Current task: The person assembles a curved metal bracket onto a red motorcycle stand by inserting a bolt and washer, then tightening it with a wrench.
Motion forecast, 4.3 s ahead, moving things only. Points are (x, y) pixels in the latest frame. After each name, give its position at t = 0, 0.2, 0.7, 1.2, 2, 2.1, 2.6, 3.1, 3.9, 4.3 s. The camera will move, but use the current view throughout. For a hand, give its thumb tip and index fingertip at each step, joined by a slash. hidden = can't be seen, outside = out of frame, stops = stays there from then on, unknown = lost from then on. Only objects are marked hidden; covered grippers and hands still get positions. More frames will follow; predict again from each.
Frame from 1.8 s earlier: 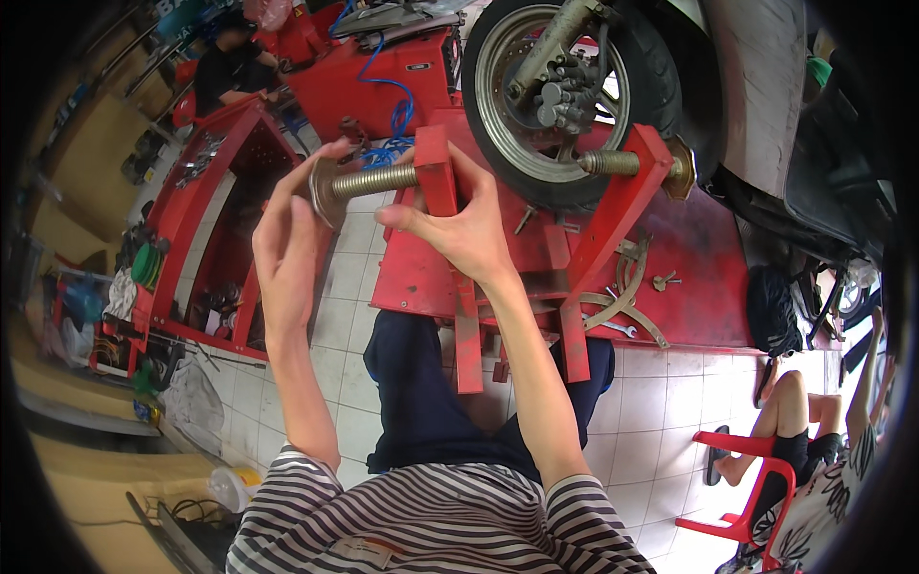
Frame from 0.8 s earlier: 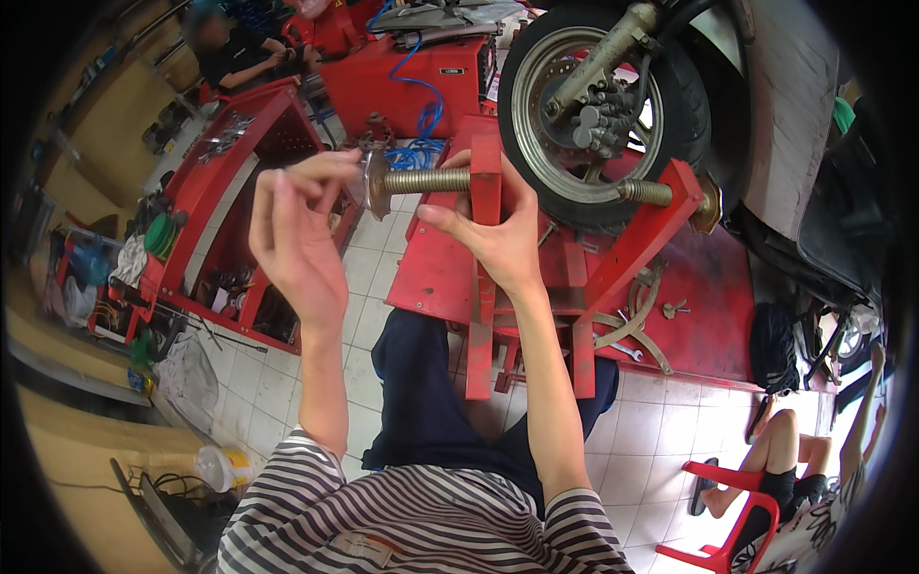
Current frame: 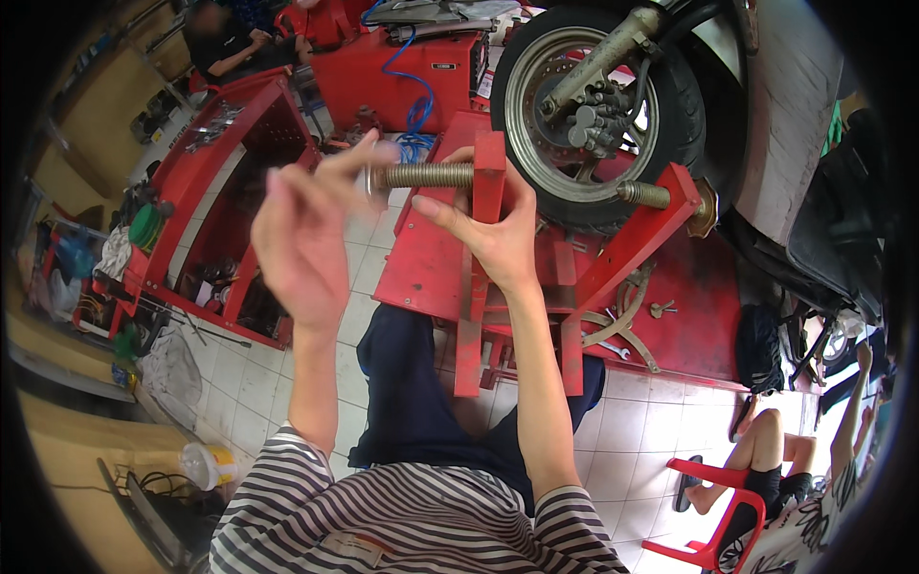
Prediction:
large threaded screw with flat knob: (416, 175) (421, 174) (428, 175) (424, 174) (429, 176) (422, 178) (414, 179) (415, 190) (410, 232) (402, 211)
left hand: (267, 178)/(349, 170) (302, 158)/(344, 152) (340, 163)/(371, 154) (332, 161)/(383, 150) (350, 165)/(382, 151) (326, 180)/(379, 142) (340, 188)/(381, 162) (345, 200)/(372, 150) (354, 217)/(385, 199) (307, 242)/(373, 211)
right hand: (417, 203)/(445, 166) (419, 206)/(446, 168) (424, 206)/(452, 167) (426, 202)/(453, 167) (427, 206)/(450, 169) (427, 204)/(449, 166) (430, 201)/(449, 170) (426, 215)/(446, 178) (423, 253)/(431, 201) (422, 237)/(437, 182)

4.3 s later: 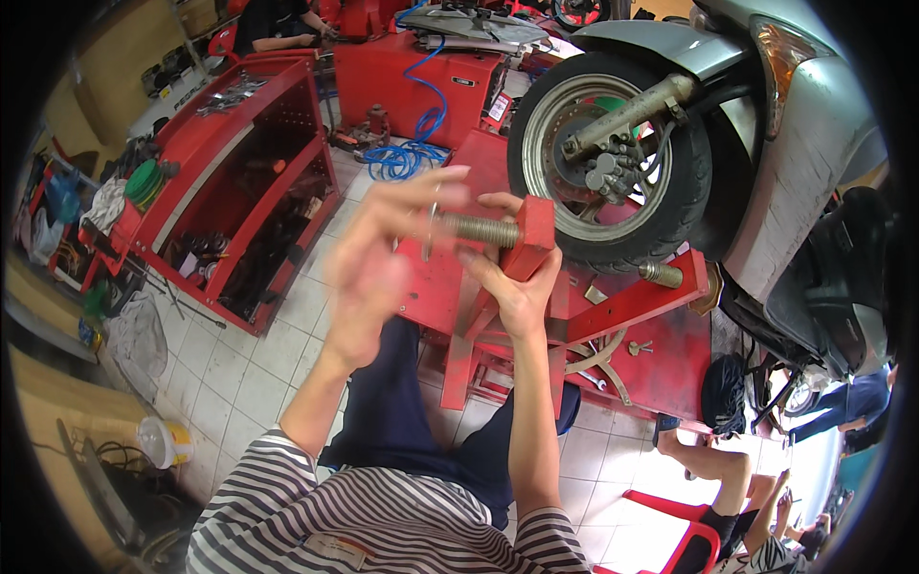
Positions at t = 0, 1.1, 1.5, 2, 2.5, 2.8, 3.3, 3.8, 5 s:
large threaded screw with flat knob: (474, 230) (476, 230) (473, 232) (476, 238) (469, 254) (475, 250) (486, 239) stops
left hand: (377, 240)/(438, 223) (424, 222)/(442, 197) (434, 231)/(450, 196) (403, 237)/(434, 225) (386, 241)/(411, 203) (432, 244)/(450, 216) (418, 260)/(455, 224) (400, 272)/(421, 244) (442, 222)/(440, 185)
right hand: (458, 252)/(479, 203) (462, 252)/(480, 209) (459, 253)/(476, 208) (456, 258)/(478, 207) (452, 270)/(469, 221) (453, 269)/(474, 216) (462, 255)/(484, 204) (460, 254)/(479, 206) (461, 259)/(480, 214)

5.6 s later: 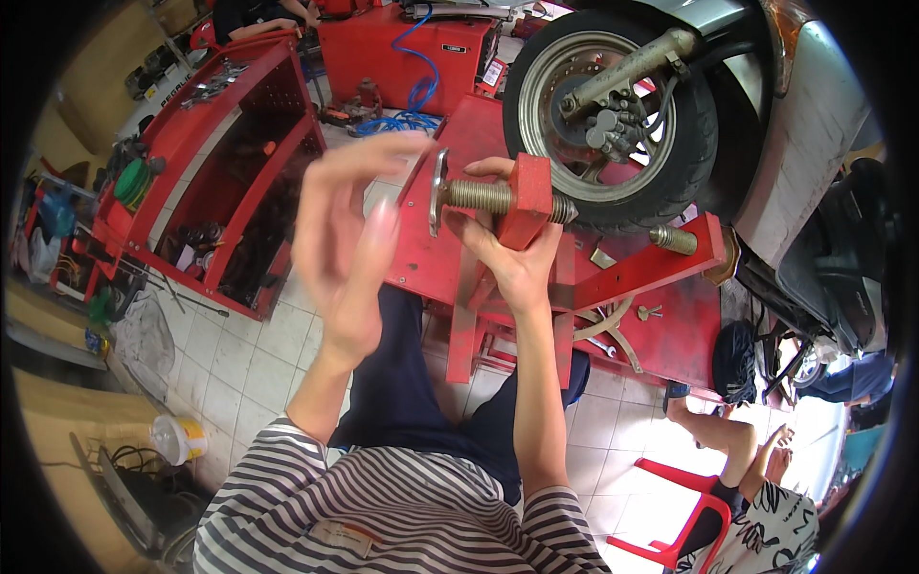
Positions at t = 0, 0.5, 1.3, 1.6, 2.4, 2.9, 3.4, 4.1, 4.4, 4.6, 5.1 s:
large threaded screw with flat knob: (484, 197) (490, 196) (491, 210) (491, 206) (499, 199) (501, 193) (503, 188) (508, 185) (508, 187) stops
left hand: (396, 198)/(411, 147) (443, 213)/(454, 164) (394, 230)/(439, 194) (442, 215)/(454, 168) (409, 223)/(410, 161) (436, 196)/(461, 163) (411, 200)/(451, 160) (444, 175)/(443, 136) (452, 186)/(451, 133) (442, 217)/(451, 152) (475, 211)/(480, 154)
right hand: (455, 224)/(472, 172) (457, 221)/(475, 173) (452, 232)/(470, 182) (457, 230)/(471, 178) (458, 222)/(476, 175) (456, 222)/(475, 171) (459, 213)/(474, 160) (467, 212)/(482, 163) (466, 213)/(484, 160) (460, 219)/(489, 160) (466, 213)/(523, 153)

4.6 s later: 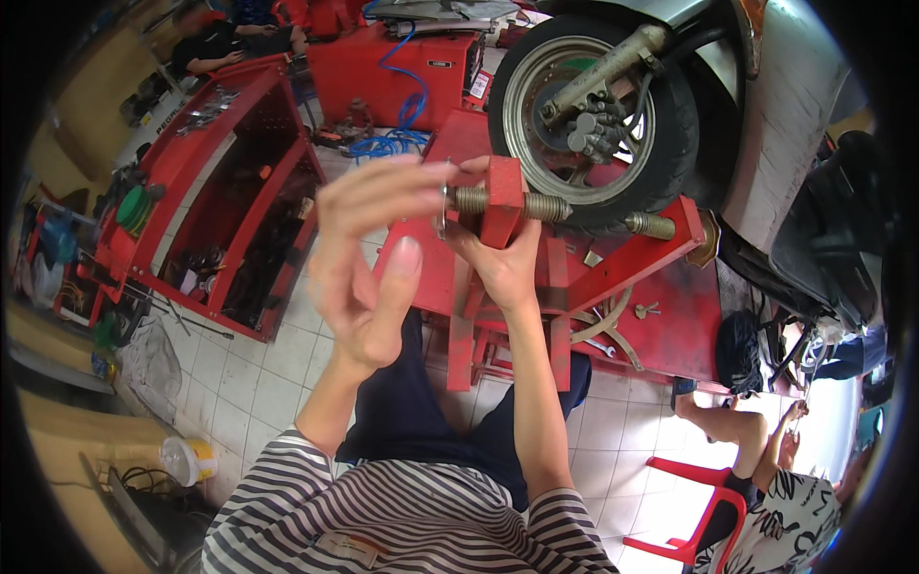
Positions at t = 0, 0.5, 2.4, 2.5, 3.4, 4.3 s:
large threaded screw with flat knob: (482, 199) (486, 201) (493, 149) stops
left hand: (418, 226)/(423, 165) (451, 219)/(453, 165) (526, 242)/(509, 213) (526, 235)/(510, 211) (478, 197)/(481, 199) (483, 264)/(439, 250)
right hand: (444, 228)/(468, 170) (449, 222)/(500, 161) (601, 289)/(651, 278) (616, 285)/(654, 274) (622, 339)/(634, 329) (619, 322)/(635, 316)

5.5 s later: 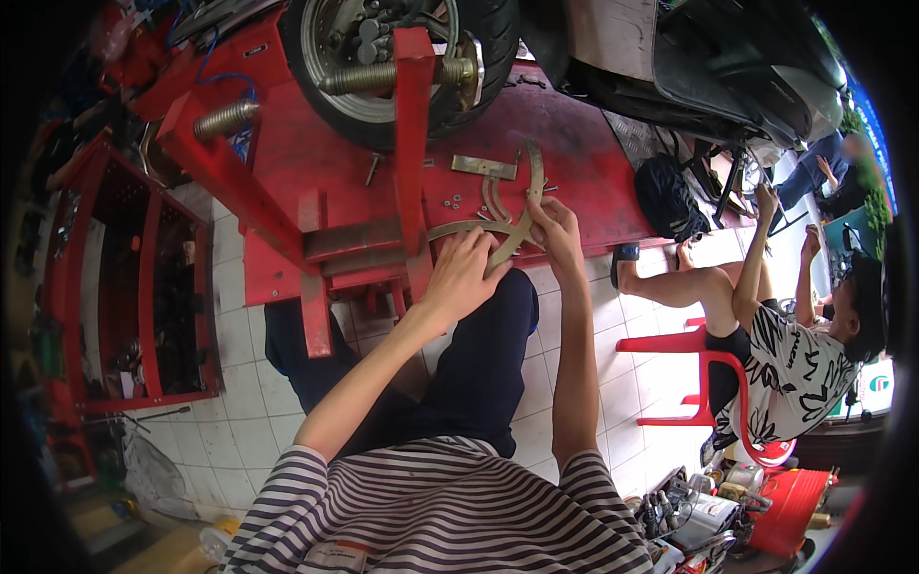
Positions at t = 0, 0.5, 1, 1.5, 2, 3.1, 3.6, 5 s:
curved metal bracket strip: (523, 225) (456, 320) (403, 317) (401, 321) (404, 320) (382, 322) (357, 331) (370, 308)
small silver bolt: (551, 188) (551, 188) (551, 188) (546, 189) (552, 190) (517, 176) (453, 141) (388, 178)
left hand: (505, 266)/(492, 251) (462, 276)/(483, 282) (411, 286)/(416, 286) (400, 283)/(409, 286) (396, 288)/(405, 289) (381, 281)/(395, 284) (378, 287)/(392, 286) (369, 270)/(385, 274)
right hand: (531, 201)/(528, 207) (463, 312)/(456, 307) (495, 266)/(494, 256) (537, 198)/(551, 185) (558, 192)/(562, 181) (530, 176)/(523, 171) (471, 143)/(463, 138) (430, 186)/(436, 184)

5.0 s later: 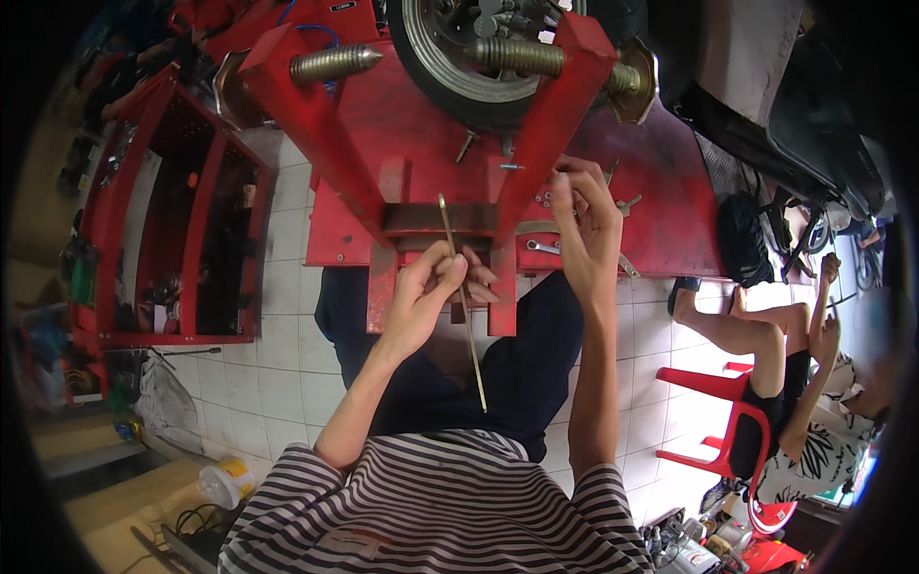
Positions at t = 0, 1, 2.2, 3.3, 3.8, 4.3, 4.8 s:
curved metal bracket strip: (465, 304) (500, 287) (496, 278) (496, 277) stops
left hand: (460, 257)/(473, 264) (512, 225)/(519, 251) (510, 222)/(524, 244) (510, 222)/(523, 244) (510, 221)/(524, 242) (511, 221)/(524, 243) (514, 220)/(529, 248)
right hand: (544, 184)/(550, 183) (521, 199)/(535, 182) (577, 245)/(571, 240) (571, 247)/(573, 238) (565, 246)/(569, 235) (564, 249)/(568, 240) (584, 229)/(588, 222)

